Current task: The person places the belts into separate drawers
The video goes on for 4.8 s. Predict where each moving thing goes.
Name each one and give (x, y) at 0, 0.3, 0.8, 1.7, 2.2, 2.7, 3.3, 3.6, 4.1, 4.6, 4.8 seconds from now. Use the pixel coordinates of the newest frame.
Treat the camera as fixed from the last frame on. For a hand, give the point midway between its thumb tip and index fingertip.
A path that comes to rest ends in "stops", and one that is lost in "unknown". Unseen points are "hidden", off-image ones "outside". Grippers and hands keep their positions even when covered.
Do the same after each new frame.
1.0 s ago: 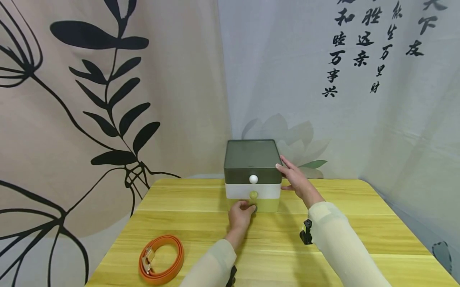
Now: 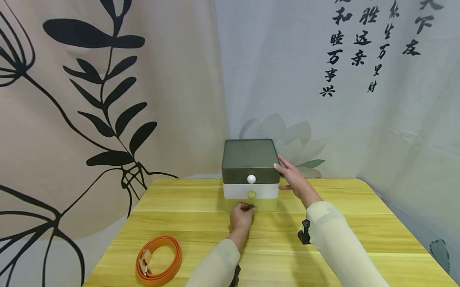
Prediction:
yellow-green drawer with dark knob: (257, 205) (257, 205) (256, 205) (254, 208) (252, 210) (252, 211) (252, 213) stops
left hand: (248, 207) (248, 207) (248, 208) (248, 213) (248, 216) (249, 219) (250, 223) (250, 224) (250, 227) stops

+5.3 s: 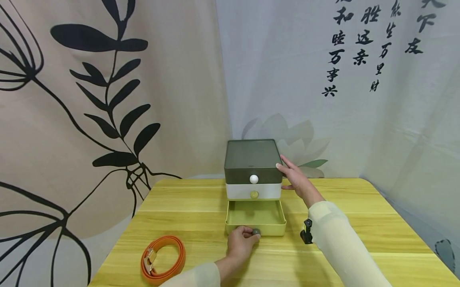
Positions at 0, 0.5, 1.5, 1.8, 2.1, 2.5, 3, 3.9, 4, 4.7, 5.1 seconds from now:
left hand: (253, 234) (252, 236) (253, 239) (248, 236) (242, 232) (232, 222) (220, 210) (184, 210) (180, 212) (164, 227) (163, 235)

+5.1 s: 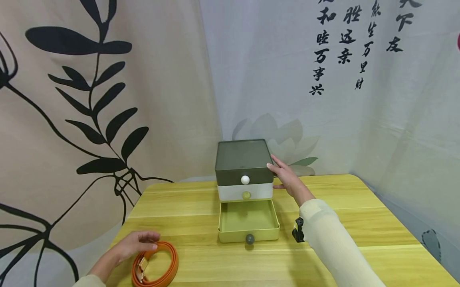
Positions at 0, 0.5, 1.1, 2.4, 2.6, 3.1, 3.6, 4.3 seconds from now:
coiled orange belt: (155, 265) (156, 264) (161, 262) (190, 219) (193, 217) (207, 214) (228, 215) (240, 217)
left hand: (154, 241) (155, 247) (158, 243) (175, 211) (178, 209) (191, 205) (212, 207) (224, 209)

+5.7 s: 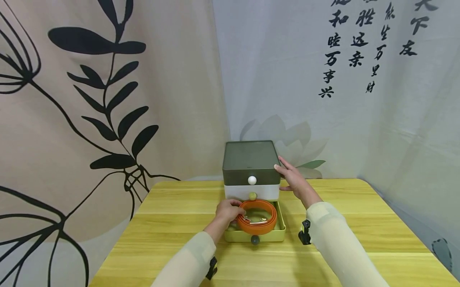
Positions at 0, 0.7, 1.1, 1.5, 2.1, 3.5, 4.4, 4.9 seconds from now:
left hand: (240, 210) (240, 211) (240, 210) (239, 206) (237, 203) (242, 207) (245, 211) (248, 219)

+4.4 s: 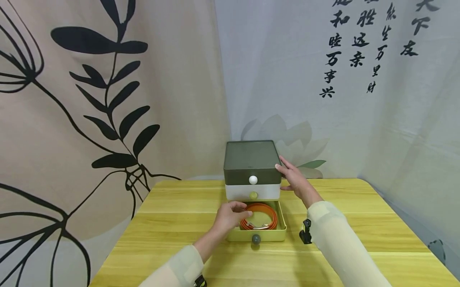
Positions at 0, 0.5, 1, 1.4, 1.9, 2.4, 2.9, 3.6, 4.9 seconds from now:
left hand: (246, 211) (249, 218) (252, 228) (251, 236) (250, 239) (251, 241) (251, 240) (251, 240) (251, 226)

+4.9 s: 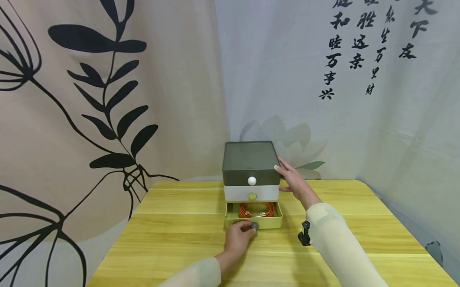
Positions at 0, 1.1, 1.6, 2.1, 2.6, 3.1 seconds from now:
yellow-green drawer with dark knob: (254, 218) (253, 213) (254, 211) (256, 209) (257, 207) hidden
left hand: (250, 227) (249, 219) (248, 216) (247, 213) (247, 211) unknown

